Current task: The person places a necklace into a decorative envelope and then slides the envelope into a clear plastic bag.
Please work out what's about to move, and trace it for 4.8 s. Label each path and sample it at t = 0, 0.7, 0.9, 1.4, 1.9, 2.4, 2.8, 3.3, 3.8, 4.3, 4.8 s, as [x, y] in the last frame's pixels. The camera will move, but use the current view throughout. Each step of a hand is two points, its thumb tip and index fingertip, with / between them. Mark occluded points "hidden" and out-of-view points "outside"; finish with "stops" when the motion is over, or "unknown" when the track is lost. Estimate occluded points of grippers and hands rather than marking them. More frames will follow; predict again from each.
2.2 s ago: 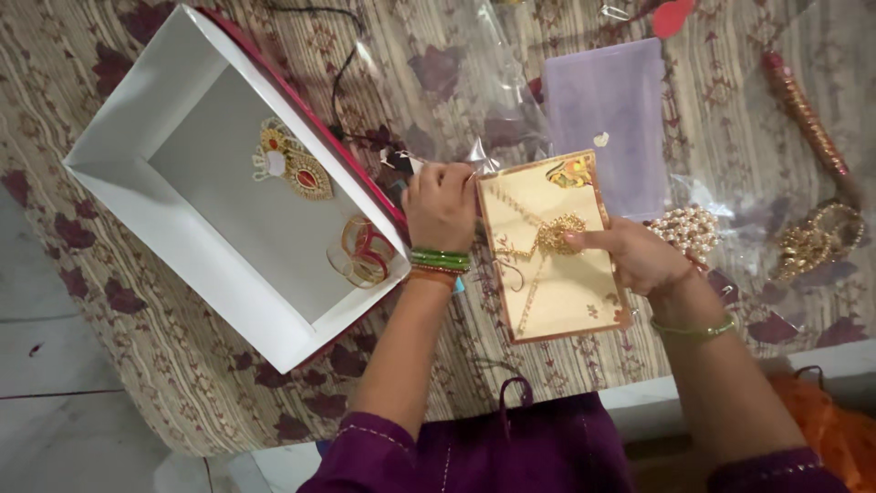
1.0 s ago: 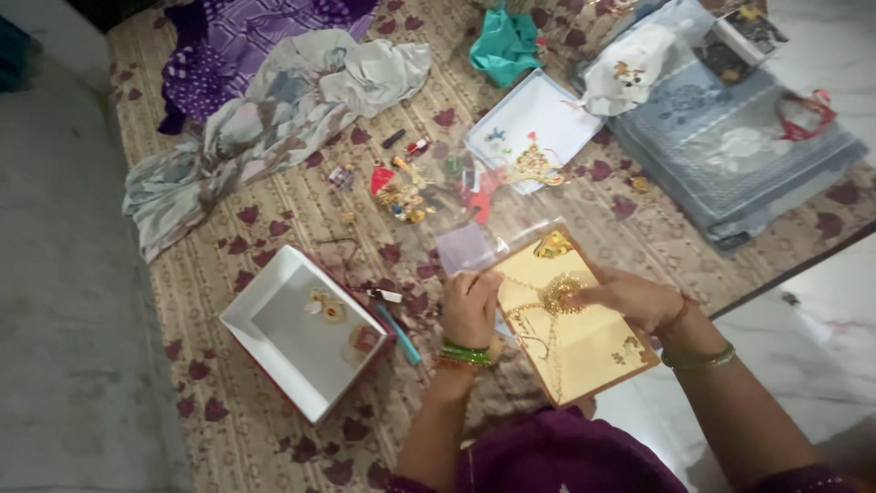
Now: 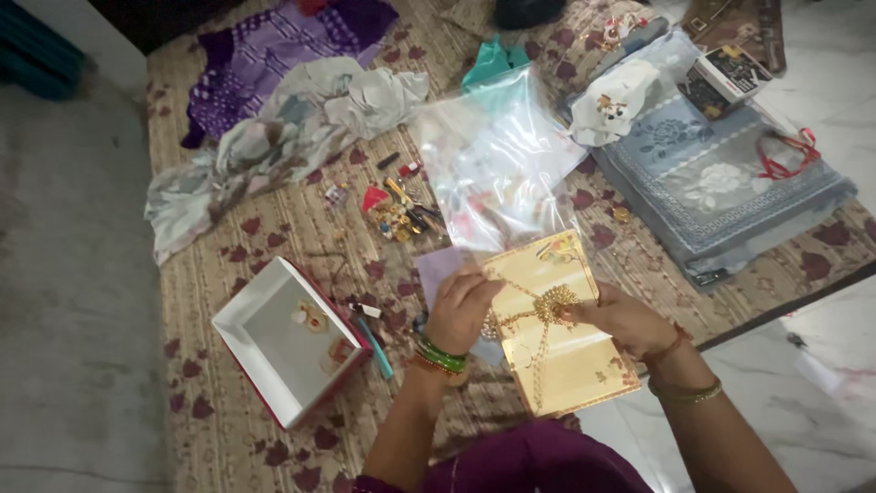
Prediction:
cream decorative envelope with gold border: [560, 323] [542, 313] [535, 301] [533, 314] [530, 320] [528, 317] [529, 334] [520, 317] [513, 318] [508, 306] [506, 297]
gold pendant necklace: [552, 307] [538, 292] [532, 280] [527, 290] [523, 298] [523, 308] [528, 320] [517, 310] [511, 301] [514, 288] [516, 282]
clear plastic bag: [495, 171] [501, 160] [508, 149] [501, 201] [506, 195] [501, 217] [504, 230] [500, 226] [497, 247] [495, 239] [479, 220]
left hand: [489, 293]/[501, 280] [468, 274]/[455, 225] [475, 278]/[464, 223] [480, 298]/[469, 249] [470, 305]/[471, 246] [474, 310]/[477, 262] [476, 316]/[480, 268] [477, 313]/[478, 262] [468, 298]/[461, 257] [469, 311]/[477, 259] [478, 307]/[456, 258]
right hand: [564, 312]/[548, 297] [552, 297]/[536, 283] [545, 288]/[533, 269] [541, 287]/[542, 266] [541, 292]/[546, 266] [550, 298]/[543, 286] [557, 315]/[562, 289] [559, 310]/[554, 294] [539, 326]/[535, 300] [529, 313]/[536, 289] [536, 306]/[535, 286]

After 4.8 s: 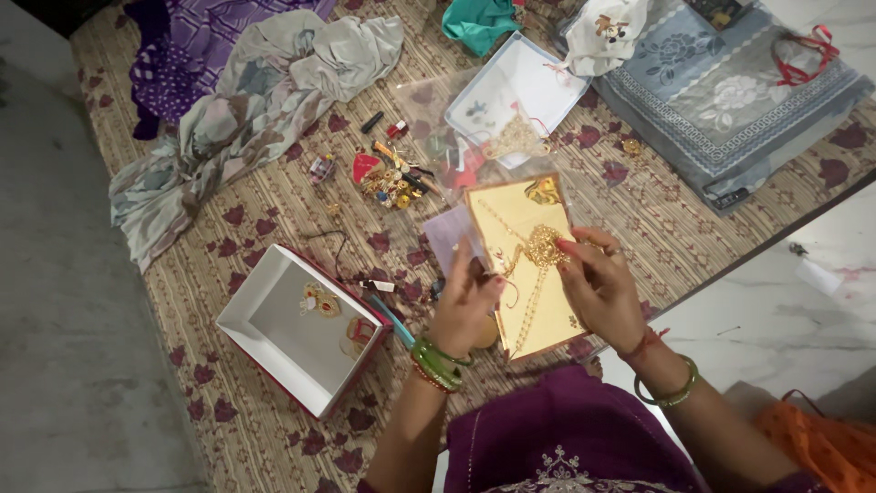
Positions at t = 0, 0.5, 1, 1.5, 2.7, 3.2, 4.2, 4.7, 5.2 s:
cream decorative envelope with gold border: [531, 266] [512, 244] [520, 247] [508, 240] [508, 246] [516, 242] [497, 263] [491, 287] [488, 283]
gold pendant necklace: [539, 248] [523, 236] [517, 248] [504, 241] [498, 246] [502, 240] [494, 252] hidden hidden
clear plastic bag: [490, 185] [493, 164] [497, 172] [493, 154] [504, 207] [506, 222] [490, 263] [487, 288] [486, 287]
left hand: [502, 280]/[469, 230] [494, 255]/[478, 217] [489, 257]/[477, 226] [478, 251]/[466, 227] [461, 254]/[468, 232] [462, 264]/[468, 241] [489, 288]/[497, 281] [499, 310]/[501, 301] [518, 319]/[504, 295]
right hand: [564, 270]/[562, 250] [547, 256]/[549, 221] [544, 234]/[534, 216] [536, 239]/[537, 228] [526, 312]/[545, 223] [537, 312]/[548, 234] [537, 288]/[547, 272] [529, 311]/[532, 302] [521, 308]/[525, 286]

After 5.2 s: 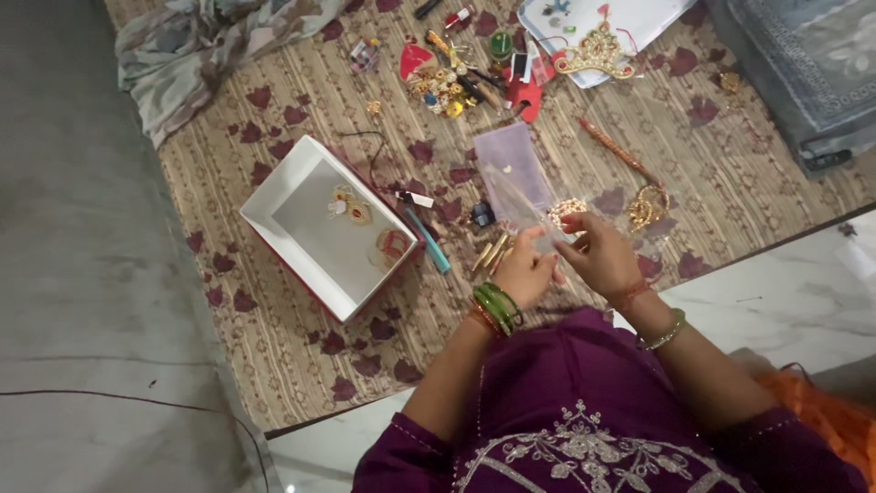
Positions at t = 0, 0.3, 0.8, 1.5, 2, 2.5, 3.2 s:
cream decorative envelope with gold border: [527, 212] [528, 238] [555, 290] [621, 259] [648, 245] [589, 198] [553, 245]
gold pendant necklace: hidden hidden hidden hidden [655, 220] [592, 181] [557, 233]
clear plastic bag: [524, 216] [525, 232] [555, 290] [621, 260] [644, 277] [593, 222] [559, 249]
left hand: [554, 255]/[542, 227] [540, 254]/[541, 241] [531, 274]/[529, 259] [581, 249]/[583, 235] [575, 261]/[617, 236] [554, 260]/[567, 228] [535, 298]/[525, 272]
right hand: [558, 244]/[567, 221] [555, 243]/[555, 234] [575, 271]/[562, 266] [677, 245]/[669, 234] [701, 358]/[707, 358] [678, 284]/[691, 265] [593, 271]/[597, 275]

